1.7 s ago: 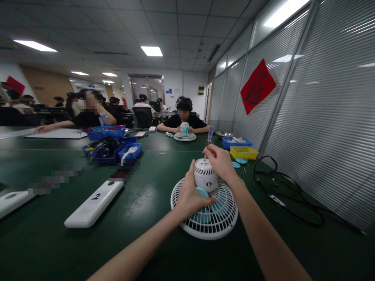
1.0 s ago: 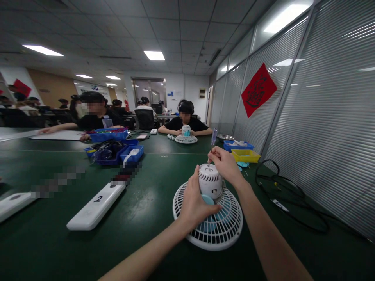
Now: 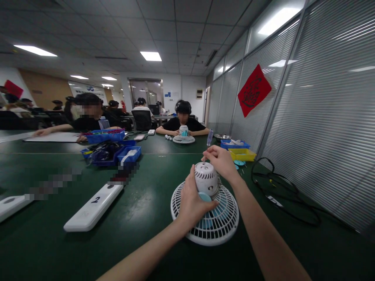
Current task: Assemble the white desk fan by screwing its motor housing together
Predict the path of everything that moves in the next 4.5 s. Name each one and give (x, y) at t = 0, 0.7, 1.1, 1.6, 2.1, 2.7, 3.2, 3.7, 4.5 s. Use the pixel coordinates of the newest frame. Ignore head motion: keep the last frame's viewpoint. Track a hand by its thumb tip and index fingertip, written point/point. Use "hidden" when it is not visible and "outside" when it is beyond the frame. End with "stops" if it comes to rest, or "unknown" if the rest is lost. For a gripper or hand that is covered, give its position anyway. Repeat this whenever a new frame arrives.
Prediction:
purple-handled screwdriver: (209, 142) (214, 139) (224, 152) (220, 172) (220, 173) (221, 173) (229, 154) (231, 147) (204, 174)
light blue round knob: (204, 197) (204, 197) (204, 196) (204, 196) (204, 196) (202, 194) (177, 169) (180, 168) (188, 187)
left hand: (214, 202)/(193, 166) (215, 203)/(192, 165) (215, 202)/(192, 165) (214, 201)/(191, 165) (215, 202)/(193, 165) (212, 198)/(193, 164) (188, 162)/(186, 161) (175, 160)/(184, 159) (183, 158)/(201, 177)
right hand: (203, 152)/(204, 155) (208, 149)/(205, 156) (220, 155)/(219, 163) (220, 176)/(222, 181) (218, 180)/(223, 181) (218, 179)/(224, 184) (217, 152)/(224, 164) (215, 139)/(218, 158) (192, 181)/(183, 184)

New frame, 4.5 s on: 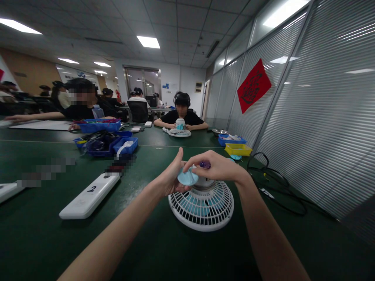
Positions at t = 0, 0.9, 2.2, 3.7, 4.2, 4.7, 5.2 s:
white desk fan head: (202, 199) (202, 199) (202, 191) (186, 127) stops
purple-handled screwdriver: (204, 165) (218, 149) (219, 146) (201, 169) (208, 176) (214, 172) (219, 157)
light blue round knob: (187, 177) (208, 153) (203, 157) hidden hidden hidden hidden
left hand: (183, 150)/(200, 169) (186, 153)/(192, 152) (191, 166)/(195, 158) (174, 166)/(171, 163) (176, 174)/(173, 173) (178, 180)/(175, 178) (177, 181)/(174, 184)
right hand: (192, 172)/(183, 174) (211, 152)/(208, 151) (206, 147)/(212, 159) (202, 167)/(202, 168) (208, 175)/(206, 175) (211, 168)/(209, 172) (212, 149)/(207, 156)

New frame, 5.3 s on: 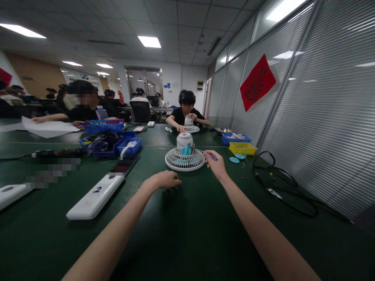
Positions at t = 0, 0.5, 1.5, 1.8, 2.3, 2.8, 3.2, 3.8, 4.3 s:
white desk fan head with blue bracket: (185, 154) (185, 154) (196, 175) (198, 177) (199, 178) (203, 193) stops
purple-handled screwdriver: (213, 157) (204, 155) (213, 161) (224, 152) (223, 157) (229, 154) (221, 154) (211, 154) (213, 154)
left hand: (182, 182)/(178, 184) (184, 182)/(179, 184) (183, 168)/(182, 170) (184, 169)/(184, 169) (181, 172)/(186, 172) (181, 167)/(187, 173) (198, 161)/(195, 163) (200, 162)/(196, 165) (202, 162)/(200, 163)
right hand: (204, 152)/(203, 154) (198, 154)/(195, 157) (204, 164)/(207, 175) (215, 152)/(217, 162) (216, 158)/(216, 166) (221, 153)/(220, 161) (205, 161)/(212, 168) (202, 160)/(204, 163) (204, 160)/(206, 163)

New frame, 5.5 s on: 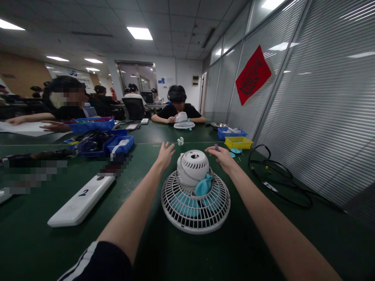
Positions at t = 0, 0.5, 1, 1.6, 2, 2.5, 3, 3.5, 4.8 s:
purple-handled screwdriver: (216, 148) (221, 144) (220, 126) (217, 125) (205, 126) (204, 126) (207, 128) (204, 127) (200, 125)
small white plastic part: (180, 141) (187, 128) (187, 128) (187, 128) (187, 128) (187, 128) hidden hidden hidden
left hand: (175, 143)/(173, 141) (173, 148)/(176, 145) (179, 147)/(184, 147) (199, 167)/(183, 156) (200, 176)/(183, 156) (201, 177)/(184, 155) (199, 177)/(185, 154) stops
right hand: (208, 150)/(207, 149) (211, 149)/(206, 147) (207, 120)/(202, 134) (198, 132)/(197, 135) (193, 138)/(194, 143) (194, 139)/(195, 143) (195, 139)/(196, 144) (195, 138)/(197, 140) (194, 136)/(197, 139)

